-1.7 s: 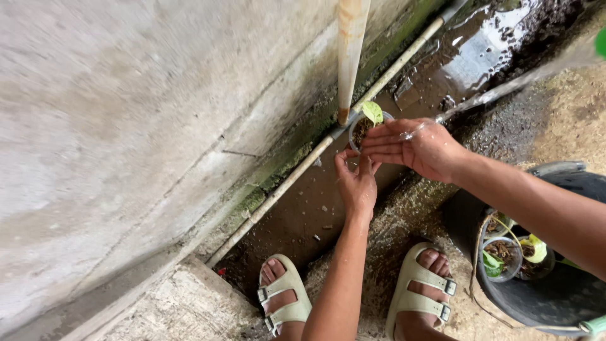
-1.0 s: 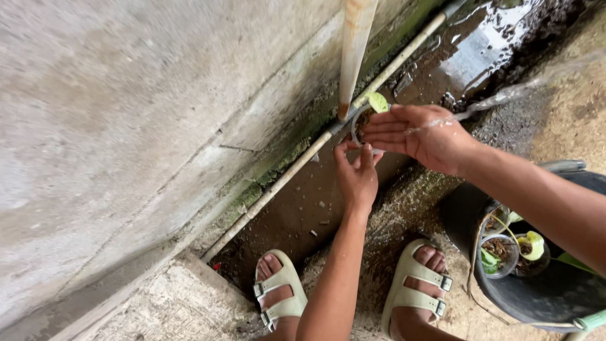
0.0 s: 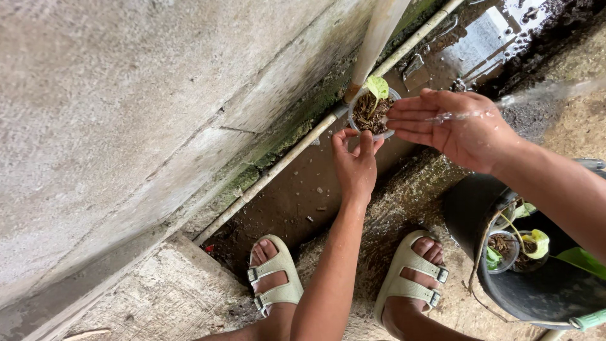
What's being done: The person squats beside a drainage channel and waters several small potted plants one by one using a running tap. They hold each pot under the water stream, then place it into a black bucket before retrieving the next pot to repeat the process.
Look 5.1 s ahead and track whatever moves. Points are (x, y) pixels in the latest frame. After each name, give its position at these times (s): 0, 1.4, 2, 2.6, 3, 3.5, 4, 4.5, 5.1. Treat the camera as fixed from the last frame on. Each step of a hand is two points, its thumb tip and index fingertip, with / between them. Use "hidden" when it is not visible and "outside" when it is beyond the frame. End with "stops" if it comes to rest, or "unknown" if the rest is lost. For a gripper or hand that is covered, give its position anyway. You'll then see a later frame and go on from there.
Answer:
clear plastic pot with small pale-leaf seedling: (374, 114) (374, 117) (375, 118) (380, 116) (384, 117) (386, 119) (382, 115) stops
left hand: (367, 129)/(359, 131) (367, 134)/(360, 135) (370, 133)/(363, 134) (372, 134)/(365, 134) (375, 136)/(367, 134) (377, 137)/(368, 134) (373, 134)/(364, 134) stops
right hand: (428, 90)/(400, 103) (432, 86)/(398, 95) (417, 95)/(390, 106) (417, 103)/(397, 118) (414, 98)/(394, 112) (422, 77)/(396, 91) (417, 97)/(397, 116) (431, 86)/(406, 106) (426, 76)/(393, 91)

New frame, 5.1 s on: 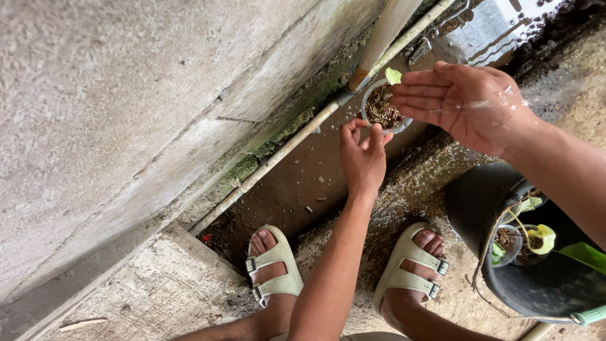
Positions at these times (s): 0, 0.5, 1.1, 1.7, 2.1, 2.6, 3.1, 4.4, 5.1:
right hand: (443, 62)/(404, 78) (452, 65)/(415, 88) (443, 76)/(408, 87) (431, 77)/(397, 87) (440, 71)/(402, 81) (435, 69)/(395, 82) (426, 86)/(393, 104) (437, 70)/(402, 89) (441, 80)/(409, 94)

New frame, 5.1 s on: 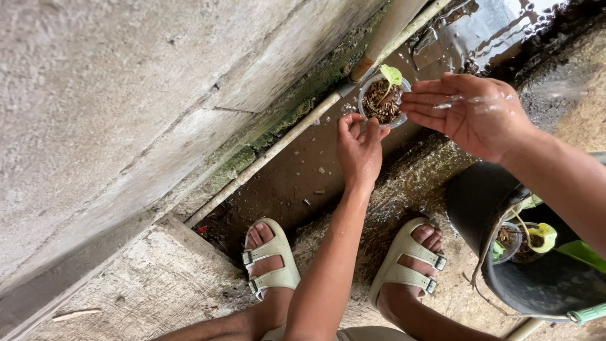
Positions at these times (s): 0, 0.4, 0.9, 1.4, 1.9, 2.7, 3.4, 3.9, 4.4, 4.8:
clear plastic pot with small pale-leaf seedling: (385, 100) (384, 100) (389, 103) (394, 104) (397, 106) (388, 97) (393, 99) stops
right hand: (451, 72)/(417, 86) (448, 77)/(413, 89) (437, 80)/(403, 93) (436, 84)/(404, 97) (453, 61)/(415, 75) (433, 95)/(399, 105) (434, 82)/(397, 97) (453, 75)/(417, 91) (464, 71)/(426, 71) (456, 63)/(415, 78)

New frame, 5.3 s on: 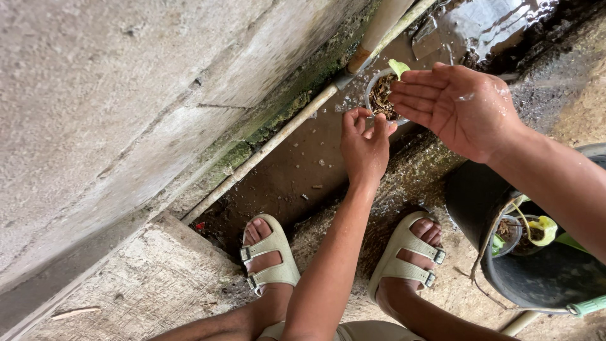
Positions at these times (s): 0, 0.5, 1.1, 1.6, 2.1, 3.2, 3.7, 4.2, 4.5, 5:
right hand: (442, 65)/(405, 75) (439, 72)/(400, 87) (457, 72)/(422, 86) (455, 71)/(421, 80) (433, 67)/(392, 84) (434, 73)/(401, 93) (452, 66)/(415, 84) (459, 56)/(420, 72) (450, 65)/(415, 75) (445, 67)/(408, 74)

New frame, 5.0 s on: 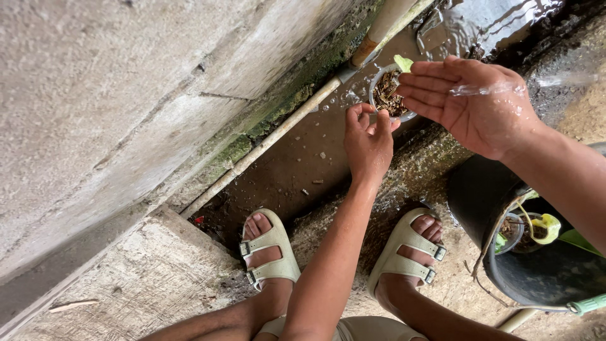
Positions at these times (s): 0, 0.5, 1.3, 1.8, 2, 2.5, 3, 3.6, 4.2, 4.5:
clear plastic pot with small pale-leaf seedling: (395, 92) (399, 86) (397, 90) (399, 94) (398, 92) (399, 95) (395, 91) (410, 77) (487, 85) (556, 74)
left hand: (383, 111)/(374, 109) (384, 107)/(374, 105) (384, 111)/(374, 106) (386, 112)/(377, 109) (386, 112)/(376, 109) (385, 113)/(376, 110) (383, 111)/(374, 109) (396, 98)/(383, 94) (453, 97)/(441, 87) (522, 88)/(508, 75)
right hand: (455, 60)/(416, 67) (448, 75)/(411, 86) (452, 53)/(410, 69) (468, 54)/(427, 67) (451, 68)/(412, 81) (459, 58)/(421, 67) (452, 74)/(415, 82) (450, 75)/(415, 78) (552, 73)/(542, 79) (604, 78)/(589, 78)

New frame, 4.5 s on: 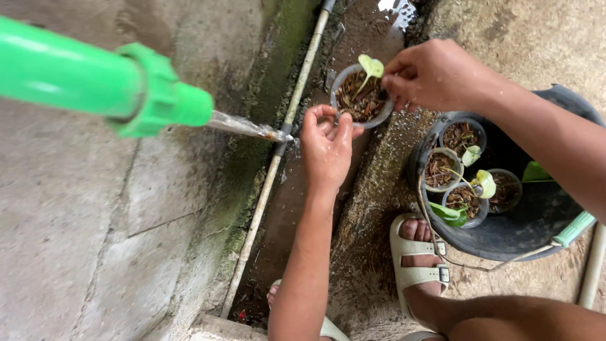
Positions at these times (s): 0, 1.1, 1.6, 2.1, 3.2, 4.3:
clear plastic pot with small pale-leaf seedling: (363, 96) (560, 47) (575, 75) (588, 100) (587, 100) (560, 143)
clear plastic pot with long-stemmed large green leaves: (502, 191) (502, 191) (499, 195) (497, 191) (511, 181) (562, 178)
left hand: (347, 116)/(337, 112) (521, 164)/(518, 169) (505, 160)/(507, 164) (486, 162)/(490, 163) (497, 152)/(497, 153) (546, 140)/(541, 139)
right hand: (389, 83)/(391, 83) (604, 51)/(601, 53) unknown

